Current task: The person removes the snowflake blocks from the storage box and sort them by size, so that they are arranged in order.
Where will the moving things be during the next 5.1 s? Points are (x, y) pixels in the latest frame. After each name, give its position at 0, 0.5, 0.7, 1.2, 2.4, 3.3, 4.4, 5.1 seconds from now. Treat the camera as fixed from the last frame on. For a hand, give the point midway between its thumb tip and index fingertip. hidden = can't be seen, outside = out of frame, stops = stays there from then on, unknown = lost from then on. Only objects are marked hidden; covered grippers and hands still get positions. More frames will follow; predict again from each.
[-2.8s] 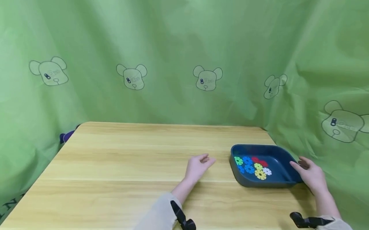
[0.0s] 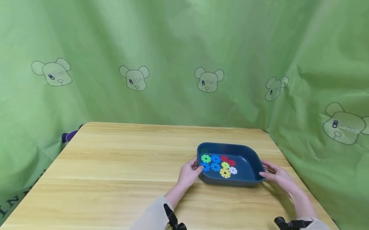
dark blue storage box: (230, 165) (212, 164) (203, 164) (183, 165) (155, 162) stops
large yellow snowflake block: (225, 173) (225, 173) (225, 173) (225, 173) (225, 173) (225, 173) (225, 173) (155, 170)
left hand: (209, 161) (190, 160) (182, 160) (161, 163) (133, 160) (135, 154) stops
right hand: (268, 165) (250, 165) (241, 166) (221, 166) (193, 162) (190, 144) (159, 156) (163, 169)

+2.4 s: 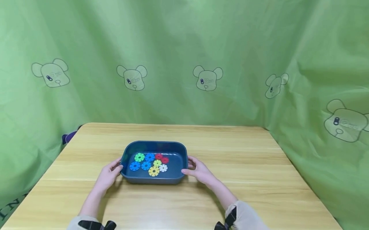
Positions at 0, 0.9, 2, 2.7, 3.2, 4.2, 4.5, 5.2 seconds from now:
large yellow snowflake block: (154, 171) (154, 171) (154, 171) (153, 171) (154, 170) (171, 152) (188, 148) (196, 159)
right hand: (193, 162) (190, 143) (159, 156) (163, 169) (164, 167) (182, 148) (199, 145) (207, 156)

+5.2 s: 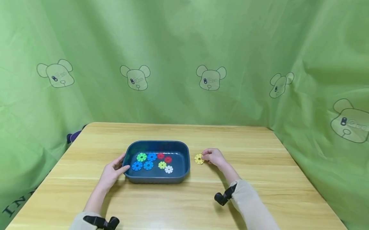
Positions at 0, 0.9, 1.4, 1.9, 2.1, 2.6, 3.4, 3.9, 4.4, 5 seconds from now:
right hand: (211, 156) (211, 155) (205, 145) (185, 137) (174, 138) (161, 146) (161, 153) (160, 156) (160, 156) (167, 155)

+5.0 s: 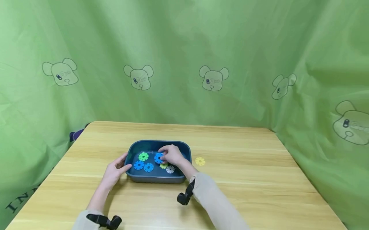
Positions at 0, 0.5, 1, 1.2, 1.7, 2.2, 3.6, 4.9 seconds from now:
blue snowflake block: (159, 158) (170, 153) (188, 152) (197, 154) (210, 160) stops
right hand: (169, 154) (180, 149) (199, 149) (207, 151) (220, 156) (221, 158) (220, 156) (172, 140)

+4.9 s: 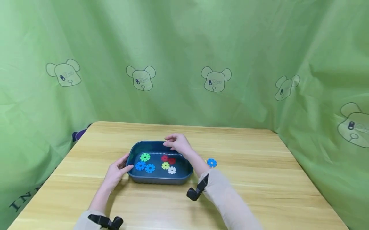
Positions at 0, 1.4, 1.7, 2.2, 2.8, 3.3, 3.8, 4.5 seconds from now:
blue snowflake block: (140, 165) (140, 166) (140, 165) (142, 166) (141, 164) (150, 160) (167, 153) (205, 150)
right hand: (174, 141) (150, 163) (150, 164) (152, 164) (153, 159) (161, 155) (178, 148) (216, 147)

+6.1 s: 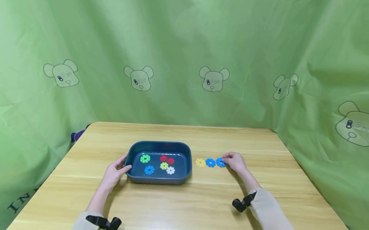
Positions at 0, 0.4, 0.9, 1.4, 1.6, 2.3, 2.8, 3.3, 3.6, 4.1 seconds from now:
right hand: (231, 158) (231, 158) (231, 157) (219, 147) (212, 142) (180, 140) (161, 146) (153, 152) (153, 155) (153, 158)

